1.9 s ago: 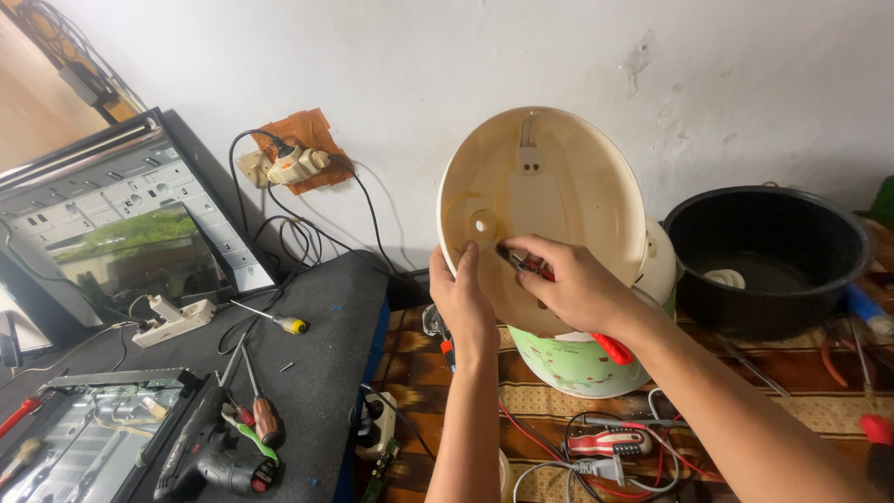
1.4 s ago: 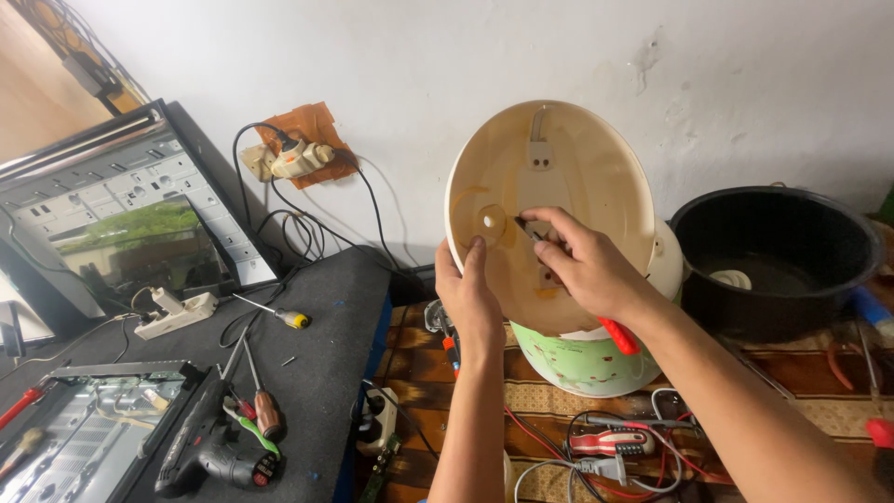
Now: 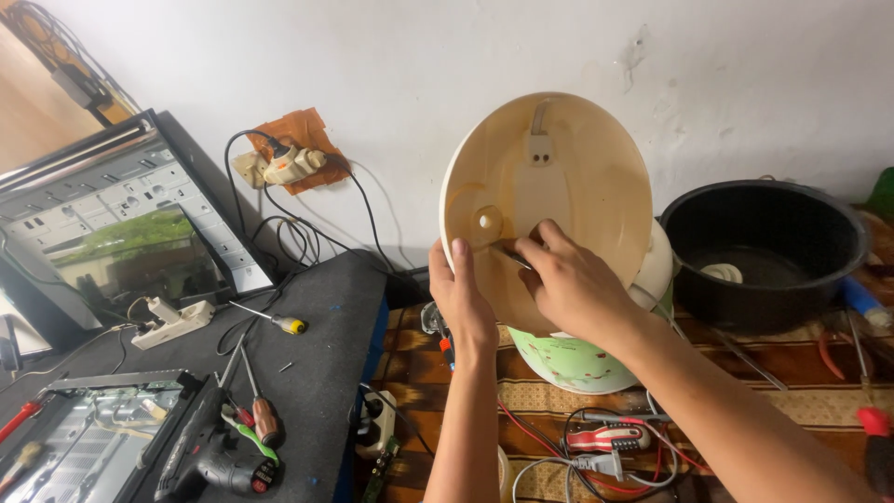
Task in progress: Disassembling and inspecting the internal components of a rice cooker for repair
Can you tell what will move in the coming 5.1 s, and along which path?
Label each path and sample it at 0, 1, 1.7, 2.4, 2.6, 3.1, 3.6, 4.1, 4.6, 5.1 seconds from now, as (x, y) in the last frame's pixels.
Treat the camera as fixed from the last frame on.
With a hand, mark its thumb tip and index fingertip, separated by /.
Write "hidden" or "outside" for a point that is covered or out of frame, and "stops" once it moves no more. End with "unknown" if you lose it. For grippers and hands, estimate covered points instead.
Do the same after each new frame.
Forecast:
cream plastic rice cooker lid cover: (546, 207) (547, 195) (536, 196) (518, 200) stops
red utility knife: (538, 265) (589, 303) (558, 299) (562, 308) (552, 303) (578, 310) (588, 310) (580, 309) (592, 305) (589, 304)
left hand: (461, 235)/(469, 229) (437, 246)/(432, 223) (444, 249)/(443, 231) (425, 254)/(439, 250) (421, 255)/(436, 251) (412, 259)/(414, 244) (417, 263)/(412, 244) (420, 267)/(412, 245) (420, 264)/(416, 247) (417, 264)/(427, 249)
right hand: (520, 276)/(515, 258) (536, 310)/(528, 316) (521, 303)/(504, 299) (512, 319)/(508, 320) (502, 309)/(498, 311) (516, 310)/(501, 316) (517, 309)/(505, 314) (518, 308)/(510, 316) (525, 304)/(516, 315) (527, 305)/(516, 313)

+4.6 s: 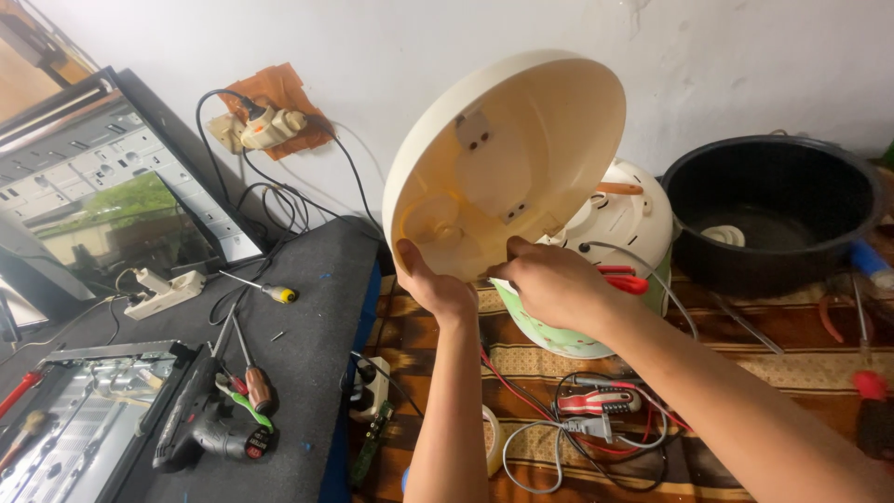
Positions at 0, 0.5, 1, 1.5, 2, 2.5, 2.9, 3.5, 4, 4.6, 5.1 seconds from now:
cream plastic rice cooker lid cover: (504, 163) (505, 160) (510, 159) (506, 158) (511, 158) (504, 159) (420, 145) (499, 161) (379, 170) (362, 181) (388, 173)
red utility knife: (587, 278) (584, 276) (582, 284) (591, 282) (578, 279) (597, 279) (696, 230) (757, 332) (707, 400) stops
orange-handled paintbrush: (616, 187) (616, 187) (616, 187) (616, 187) (616, 187) (616, 187) (616, 187) (616, 187) (616, 187) (584, 191) (522, 248)
left hand: (402, 235)/(399, 215) (400, 235)/(412, 218) (414, 237)/(423, 216) (412, 233)/(416, 213) (420, 233)/(419, 217) (422, 230)/(417, 216) (399, 233)/(376, 240) (462, 214)/(423, 206) (377, 215)/(341, 232) (353, 230)/(327, 238) (379, 220)/(348, 232)
right hand: (517, 275)/(507, 287) (519, 276)/(507, 284) (516, 281)/(505, 288) (522, 281)/(510, 291) (510, 273)/(508, 285) (528, 276)/(524, 279) (702, 224)/(681, 210) (701, 307)/(695, 287) (688, 192)/(685, 186) (638, 177)/(628, 167) (513, 241)/(512, 236)

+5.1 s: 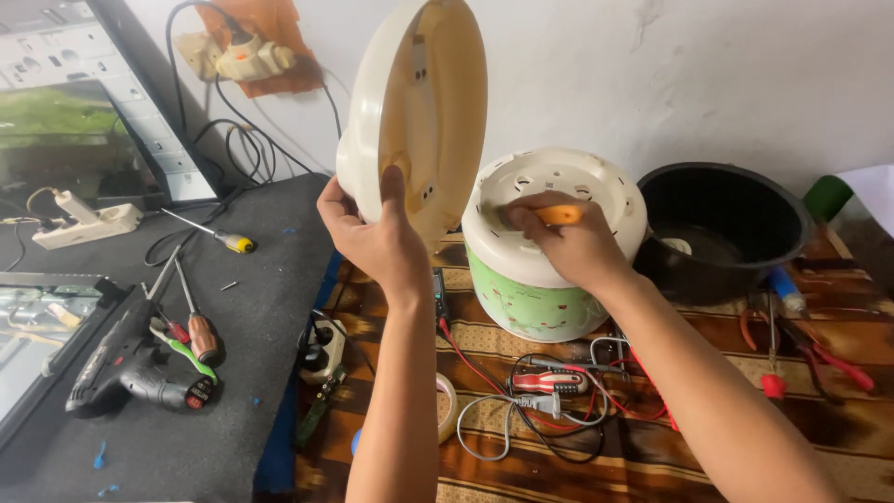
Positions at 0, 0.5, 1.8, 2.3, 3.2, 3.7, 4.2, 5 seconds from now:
cream plastic rice cooker lid cover: (413, 119) (400, 126) (371, 118) (398, 119) (433, 119) (408, 117) (361, 109) (560, 191)
orange-handled paintbrush: (538, 215) (582, 223) (598, 202) (656, 163) (623, 164) (536, 148) (507, 191) (717, 178)
left hand: (398, 165)/(357, 174) (381, 167)/(344, 177) (354, 173)/(309, 182) (381, 171)/(333, 177) (419, 166)/(374, 172) (385, 167)/(339, 176) (341, 165)/(297, 177) (569, 248)/(573, 209)
right hand: (513, 213)/(512, 209) (560, 216)/(587, 238) (586, 201)/(610, 214) (638, 157)/(644, 152) (610, 160)/(609, 153) (549, 132)/(528, 138) (491, 187)/(496, 210) (709, 180)/(716, 165)

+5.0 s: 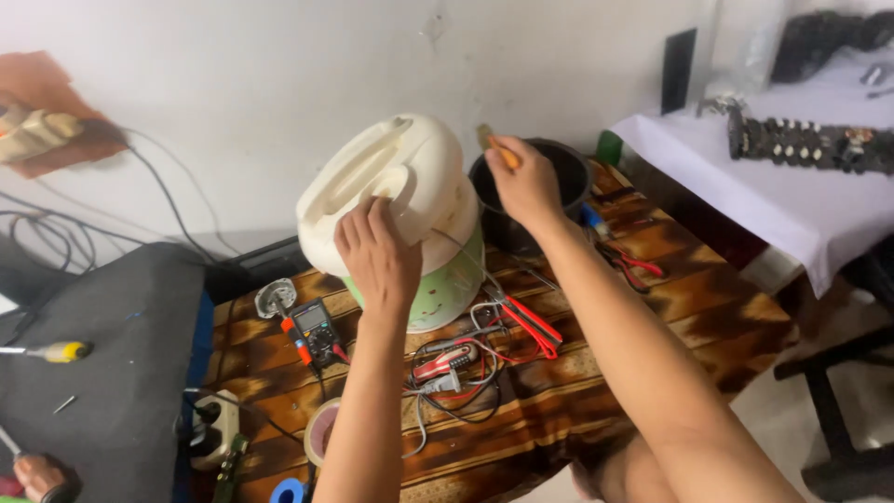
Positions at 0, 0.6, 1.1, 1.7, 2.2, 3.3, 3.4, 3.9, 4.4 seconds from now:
cream plastic rice cooker lid cover: (380, 189) hidden hidden (271, 247) (271, 247) (302, 158) (308, 107) (470, 157) (481, 179)
orange-handled paintbrush: (499, 148) hidden hidden (422, 319) (480, 299) (470, 291) stops

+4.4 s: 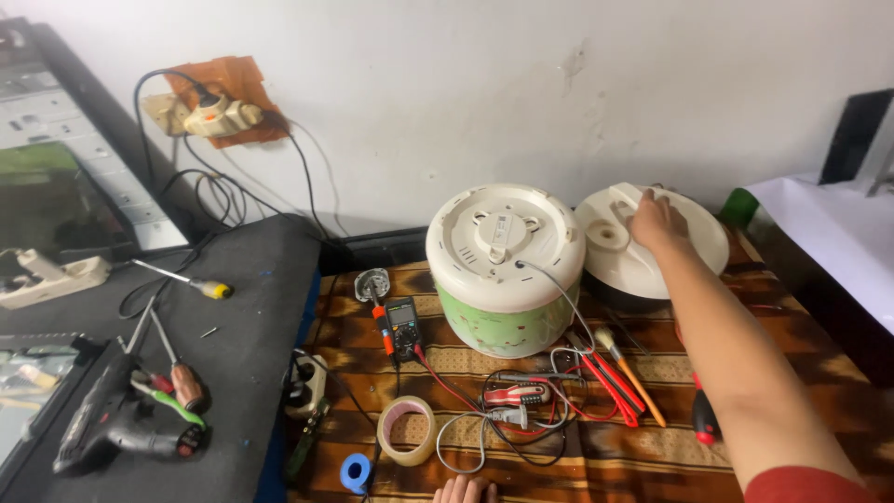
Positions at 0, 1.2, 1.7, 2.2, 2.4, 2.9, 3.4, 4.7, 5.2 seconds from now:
green and white rice cooker body: (506, 271) (529, 345) (524, 309) (548, 358) (540, 332) (502, 281) (496, 237) (498, 278) (495, 278)
left hand: (492, 477)/(484, 486) (421, 345)/(457, 347) (414, 338)/(416, 306) (412, 363)/(415, 287) (389, 354)/(421, 286) (400, 288)/(401, 249) (407, 174)/(430, 174) (438, 267)/(422, 233) (425, 272)/(408, 264)
right hand: (629, 215)/(649, 193) (614, 275)/(584, 263) (640, 321)/(603, 254) (616, 266)/(593, 242) (608, 262)/(585, 248) (604, 226)/(576, 226) (594, 230)/(576, 221) (498, 372)/(516, 329) (634, 420)/(633, 386)

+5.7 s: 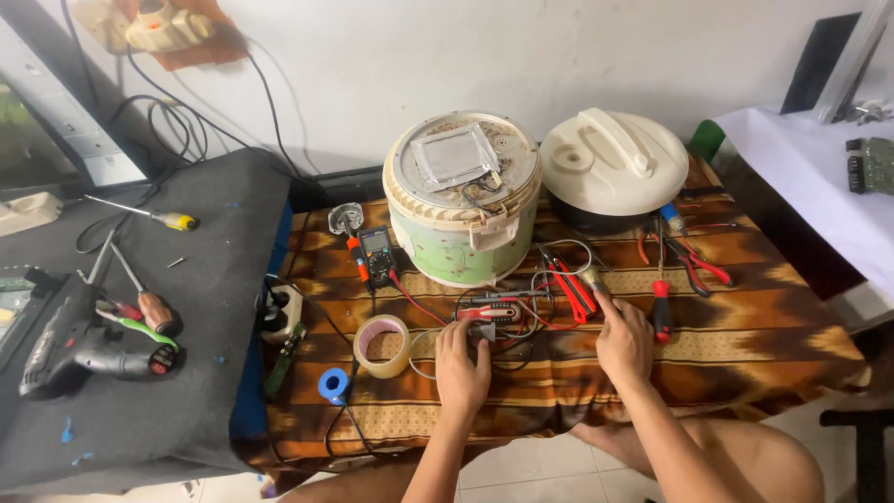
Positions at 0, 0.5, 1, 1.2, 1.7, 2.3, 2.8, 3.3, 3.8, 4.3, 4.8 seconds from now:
left hand: (484, 343)/(472, 321) (477, 346)/(474, 329) (475, 339)/(478, 326) (475, 336)/(478, 323) (439, 200)/(431, 176) (447, 179)/(442, 171) (433, 170)/(428, 153) (429, 166)/(427, 159) (435, 177)/(427, 148) (437, 172)/(430, 160) (435, 178)/(432, 155)
right hand: (610, 318)/(596, 294) (603, 322)/(596, 291) (581, 327)/(562, 303) (565, 325)/(563, 302) (566, 324)/(563, 303) (570, 315)/(566, 301) (582, 314)/(577, 292) (498, 145)/(490, 127) (476, 119)/(479, 127) (487, 113)/(482, 128) (493, 131)/(481, 119)

